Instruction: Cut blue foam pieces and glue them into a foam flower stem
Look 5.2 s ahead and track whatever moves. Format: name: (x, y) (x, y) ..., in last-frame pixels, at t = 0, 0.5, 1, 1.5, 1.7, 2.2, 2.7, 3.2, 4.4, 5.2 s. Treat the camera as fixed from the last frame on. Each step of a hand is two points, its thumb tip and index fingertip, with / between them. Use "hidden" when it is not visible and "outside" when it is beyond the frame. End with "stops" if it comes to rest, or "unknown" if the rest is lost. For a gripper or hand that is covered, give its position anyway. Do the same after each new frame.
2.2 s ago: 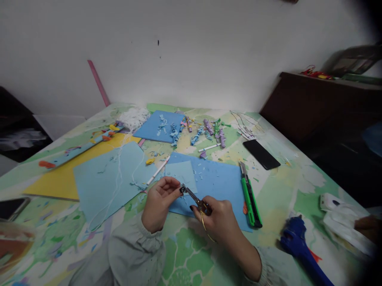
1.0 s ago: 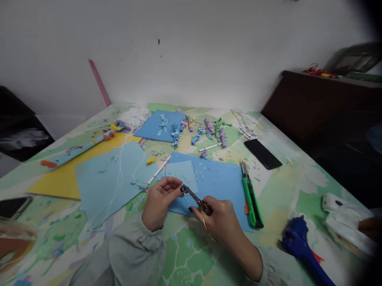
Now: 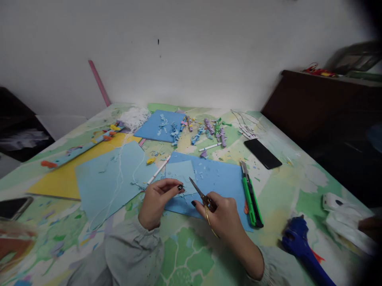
thin light blue foam strip: (182, 186) (184, 187) (186, 188) (185, 187) (184, 187) (184, 187) (182, 187) (183, 187) (183, 187) (188, 192)
left hand: (182, 187)/(181, 184) (187, 189)/(180, 181) (190, 193)/(185, 185) (187, 191)/(182, 184) (186, 190)/(181, 184) (185, 189)/(179, 182) (184, 185)/(178, 181) (185, 186)/(179, 182) (183, 185)/(180, 183) (191, 194)/(192, 194)
right hand: (196, 202)/(205, 210) (193, 206)/(204, 211) (192, 208)/(203, 211) (192, 209)/(203, 211) (192, 209)/(203, 212) (192, 209)/(203, 212) (192, 209)/(204, 214) (193, 206)/(206, 214) (196, 200)/(208, 210) (195, 207)/(204, 209)

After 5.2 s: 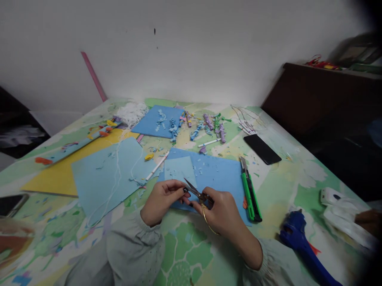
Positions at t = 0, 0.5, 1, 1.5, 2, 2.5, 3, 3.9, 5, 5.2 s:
left hand: (190, 189)/(190, 189) (190, 190)/(191, 190) (190, 192)/(188, 190) (189, 190)/(186, 191) (187, 187)/(183, 187) (186, 186)/(176, 181) stops
right hand: (193, 203)/(203, 204) (194, 204)/(203, 205) (193, 205)/(204, 207) (191, 206)/(203, 208) (191, 207)/(202, 208) (190, 206)/(202, 208) (191, 207)/(202, 209) (188, 208)/(201, 214) stops

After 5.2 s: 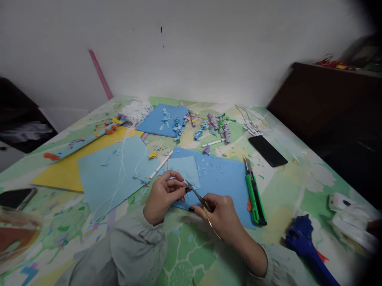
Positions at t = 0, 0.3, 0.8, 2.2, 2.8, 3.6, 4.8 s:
gold-handled scissors: (202, 201) (203, 200) (204, 200) (204, 203) (204, 202) (205, 202) (224, 185)
thin light blue foam strip: (187, 187) (186, 187) (185, 186) (182, 191) (183, 191) (183, 192) (195, 193)
left hand: (189, 190)/(181, 181) (188, 188)/(179, 180) (187, 187)/(179, 179) (184, 197)/(186, 184) (183, 196)/(186, 183) (183, 195)/(186, 183) (195, 194)/(187, 186)
right hand: (191, 208)/(206, 215) (191, 207)/(205, 214) (192, 206)/(206, 214) (196, 212)/(209, 211) (197, 211)/(209, 210) (197, 212)/(210, 210) (206, 191)/(203, 197)

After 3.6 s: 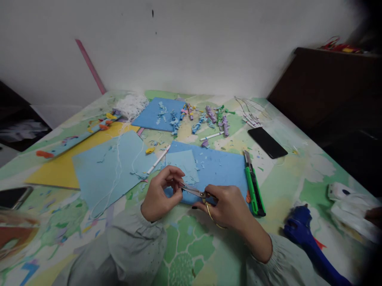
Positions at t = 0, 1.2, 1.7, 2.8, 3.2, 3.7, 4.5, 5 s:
gold-handled scissors: (203, 195) (221, 175) stops
thin light blue foam strip: (181, 186) (193, 187) (194, 188) (195, 190) (196, 191) (195, 190) (192, 183) (190, 169)
left hand: (181, 189)/(184, 177) (193, 188)/(185, 180) (194, 192)/(187, 183) (199, 198)/(190, 185) (199, 202)/(192, 186) (196, 200)/(192, 184) (177, 182)/(177, 171) (174, 161)/(177, 161)
right hand: (195, 205)/(209, 203) (204, 184)/(202, 190) (198, 189)/(199, 199) (200, 193)/(199, 195) (199, 194)/(201, 196) (200, 191)/(201, 192) (201, 185)/(201, 188) (196, 166)/(194, 168)

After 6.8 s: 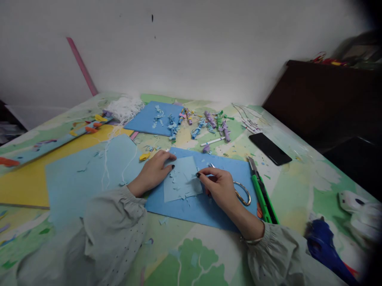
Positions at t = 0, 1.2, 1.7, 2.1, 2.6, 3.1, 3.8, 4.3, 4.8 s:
small light blue foam square: (181, 179) (176, 211) (177, 212) (187, 208) stops
thin light blue foam strip: (192, 179) (189, 193) (189, 194) (186, 191) (182, 197) (181, 198) (181, 197) (182, 198) (183, 194)
left hand: (173, 165)/(176, 160) (170, 188)/(168, 182) (173, 188)/(170, 182) (176, 186)/(174, 180) (175, 188)/(176, 181) (175, 188)/(176, 180) (179, 197)/(180, 194) (178, 197)/(180, 194) (177, 193)/(177, 193)
right hand: (200, 175)/(197, 177) (195, 189)/(189, 182) (196, 191)/(189, 186) (193, 187)/(187, 186) (186, 194)/(182, 194) (188, 196)/(182, 195) (187, 196)/(181, 194) (189, 198)/(186, 196) (193, 192)/(191, 192)

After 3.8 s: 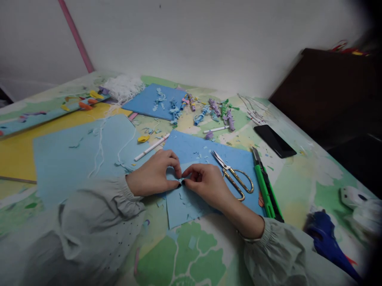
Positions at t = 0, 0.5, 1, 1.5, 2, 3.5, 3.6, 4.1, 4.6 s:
thin light blue foam strip: (181, 182) (182, 182) (183, 178) (188, 173) (188, 176) (192, 176) stops
left hand: (179, 181)/(180, 178) (178, 181)/(180, 179) (177, 177)/(177, 177) (182, 175)/(184, 175) (183, 170)/(187, 168) (186, 175)/(187, 172) (186, 175)/(188, 172) (187, 176)/(193, 172) (187, 175)/(190, 174)
right hand: (187, 181)/(181, 179) (189, 183)/(186, 181) (194, 177)/(191, 177) (195, 171)/(192, 175) (197, 178)/(194, 179) (199, 178)/(198, 180) (199, 178)/(198, 181) (200, 174)/(199, 177) (201, 176)/(200, 179)

